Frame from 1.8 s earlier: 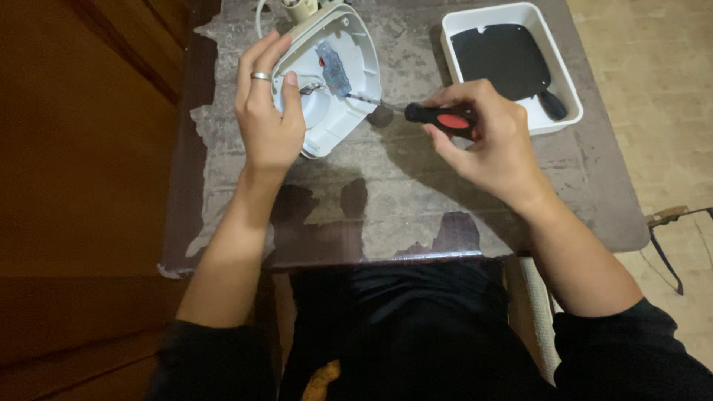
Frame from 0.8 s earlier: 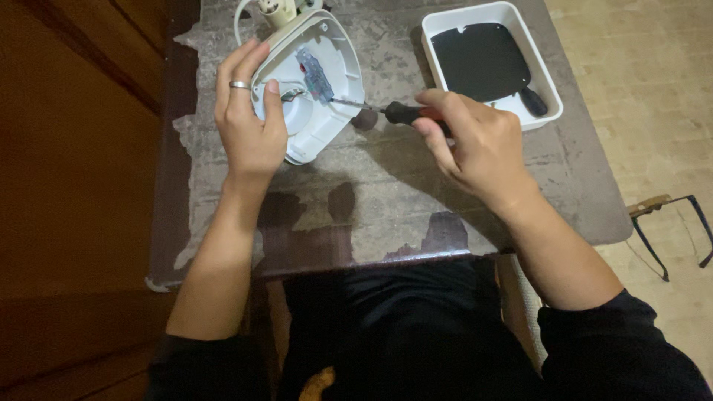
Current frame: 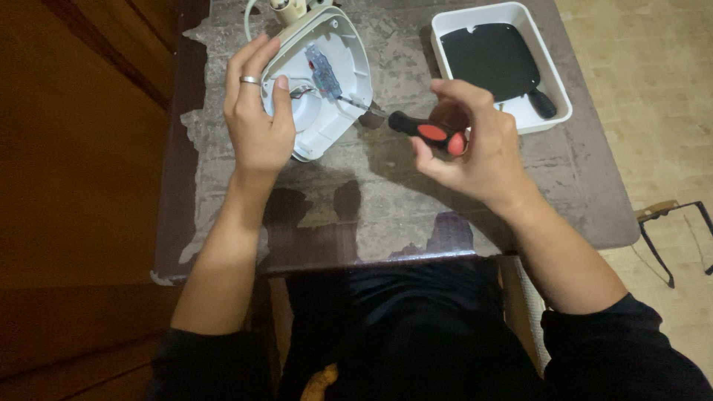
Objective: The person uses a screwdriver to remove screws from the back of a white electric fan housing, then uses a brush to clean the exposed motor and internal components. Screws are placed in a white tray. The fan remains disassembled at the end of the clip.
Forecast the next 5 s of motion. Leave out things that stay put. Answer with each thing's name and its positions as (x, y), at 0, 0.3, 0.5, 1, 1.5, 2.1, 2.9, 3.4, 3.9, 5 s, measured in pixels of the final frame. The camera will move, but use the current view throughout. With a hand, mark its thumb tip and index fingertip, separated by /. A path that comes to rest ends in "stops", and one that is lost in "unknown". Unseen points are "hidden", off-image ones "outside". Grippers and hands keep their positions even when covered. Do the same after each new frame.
red and black screwdriver: (401, 123) (402, 115) (403, 114) (404, 114) (404, 113) (411, 116) (408, 106) (405, 108) stops
right hand: (412, 138)/(442, 86) (414, 137)/(435, 84) (423, 125)/(442, 76) (421, 121)/(448, 67) (422, 130)/(444, 74) (432, 128)/(444, 99) (430, 119)/(457, 94) (426, 121)/(450, 97) (423, 125)/(443, 101) (426, 118)/(440, 96)

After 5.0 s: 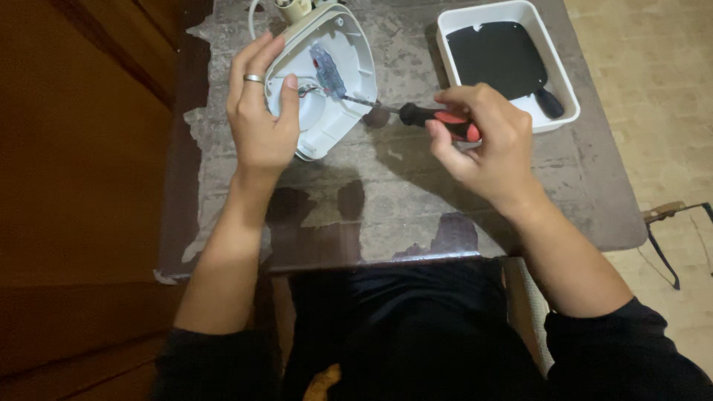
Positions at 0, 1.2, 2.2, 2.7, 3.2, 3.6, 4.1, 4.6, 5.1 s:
red and black screwdriver: (410, 114) (419, 116) (364, 91) (349, 88) stops
white fan base housing: (321, 82) (315, 85) (303, 85) stops
right hand: (430, 119)/(444, 97) (439, 117)/(468, 88) (350, 109)/(360, 93) (336, 107)/(347, 91) (333, 103)/(351, 93) (339, 101)/(350, 94) (338, 103)/(349, 89) (335, 104)/(349, 96) (332, 102)/(350, 94)

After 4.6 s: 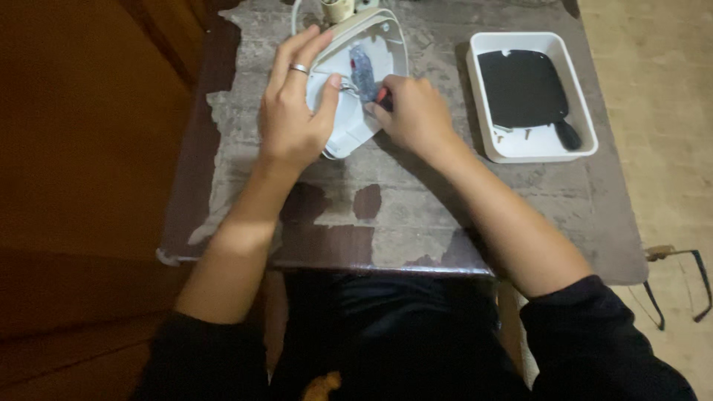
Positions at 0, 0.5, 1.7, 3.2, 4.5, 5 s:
red and black screwdriver: (383, 97) (384, 95) (513, 114) (496, 172) (456, 98) (417, 107)
white fan base housing: (350, 86) (350, 85) (366, 85) (352, 77) (255, 55) (272, 65)
blue-grey push-button switch block: (362, 74) (362, 74) (362, 74) (361, 73) (265, 112) (259, 107)
left hand: (333, 79)/(325, 36) (335, 79)/(328, 36) (447, 153)/(467, 114) (379, 109)/(379, 87) (269, 109)/(254, 92) (279, 115)/(269, 89)
right hand: (370, 108)/(384, 101) (367, 106)/(386, 100) (477, 122)/(486, 116) (430, 130)/(422, 135) (465, 116)/(478, 94) (421, 121)/(434, 112)

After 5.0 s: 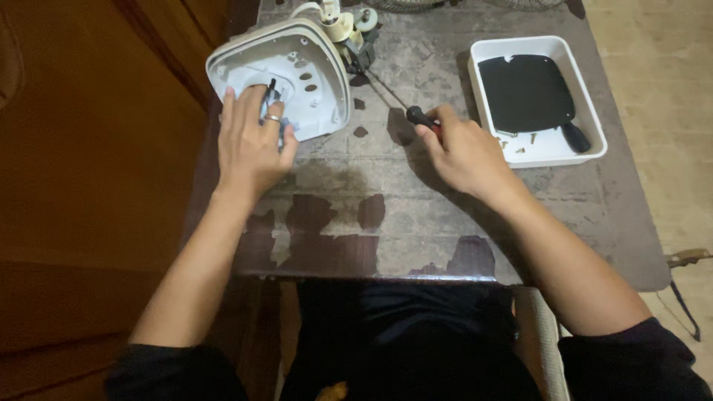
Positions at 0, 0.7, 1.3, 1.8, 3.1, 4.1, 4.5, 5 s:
red and black screwdriver: (416, 116) (598, 96) (620, 103) (580, 111) (574, 115) stops
white fan base housing: (280, 84) (286, 74) (286, 74) (286, 74) (286, 74) (286, 74) (274, 84) (262, 78)
black cover plate: (525, 94) (525, 94) (572, 52) (531, 34) (564, 46) (523, 65) stops
wooden-handled brush: hidden hidden hidden (558, 82) (639, 30) (491, 37) (383, 8) (345, 18)
blue-grey push-button switch block: (265, 119) (252, 108) stops
left hand: (287, 130)/(277, 106) (516, 162)/(523, 132) (563, 102)/(574, 71) (520, 49)/outside (554, 83)/(586, 59) (452, 68)/(450, 24) (350, 81)/(287, 14) (328, 92)/(262, 16)
right hand: (420, 129)/(433, 120) (610, 109)/(621, 105) (640, 111)/(644, 111) (579, 127)/(605, 107) (633, 37)/(623, 50) (487, 53)/(497, 60) (355, 43)/(372, 14) (327, 48)/(339, 11)

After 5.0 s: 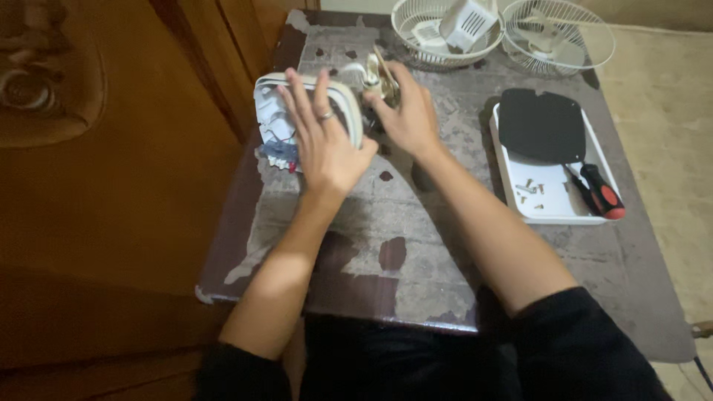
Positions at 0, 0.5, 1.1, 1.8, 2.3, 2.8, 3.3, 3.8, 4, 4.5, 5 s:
white fan base housing: (310, 120) (312, 102) (317, 113) (320, 105) (321, 129) stops
fan motor assembly: (381, 91) (425, 127) (437, 173) (441, 164) (441, 173) (445, 169) (442, 169) (435, 189) (431, 206) (439, 206) (436, 230)
wooden-handled brush: (387, 71) (445, 89) (431, 109) (442, 114) (468, 164) (496, 144) (474, 149) (480, 171) (472, 183) (537, 143) (515, 155)
left hand: (365, 135)/(318, 69) (330, 124)/(292, 63) (327, 138)/(321, 84) (345, 122)/(328, 107) (428, 197)/(430, 140) (433, 198)/(424, 138) (426, 177)/(419, 146) (424, 182)/(415, 168) (424, 198)/(420, 191) (427, 209)/(429, 182) (420, 228)/(441, 204)
right hand: (368, 96)/(382, 65) (423, 93)/(433, 78) (411, 133)/(446, 133) (419, 136)/(444, 118) (442, 202)/(454, 141) (465, 166)/(466, 148) (480, 147)/(456, 192) (455, 190)/(462, 196) (454, 206)/(465, 210) (534, 137)/(502, 159) (505, 157)/(489, 158)

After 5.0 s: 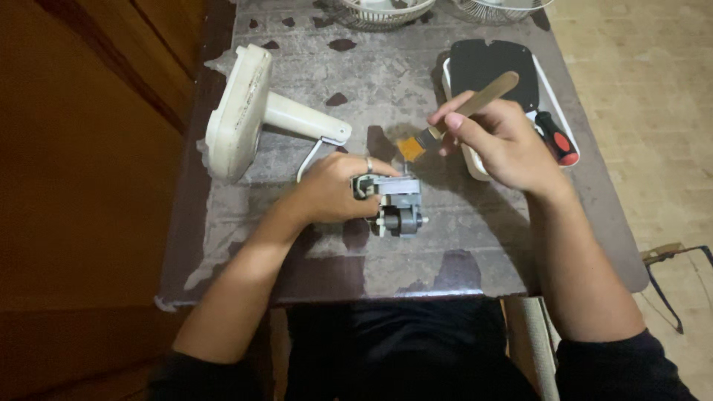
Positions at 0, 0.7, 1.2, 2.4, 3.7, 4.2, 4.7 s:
wooden-handled brush: (459, 114) (440, 119) (427, 125) (443, 122) (431, 136) (433, 137) (437, 137)
left hand: (377, 202)/(396, 175) (375, 221)/(370, 162) (367, 201)/(367, 156) stops
right hand: (450, 116)/(435, 120) (437, 124)/(433, 112) (425, 135)/(422, 122) (433, 124)/(443, 119) (424, 135)/(431, 131) stops

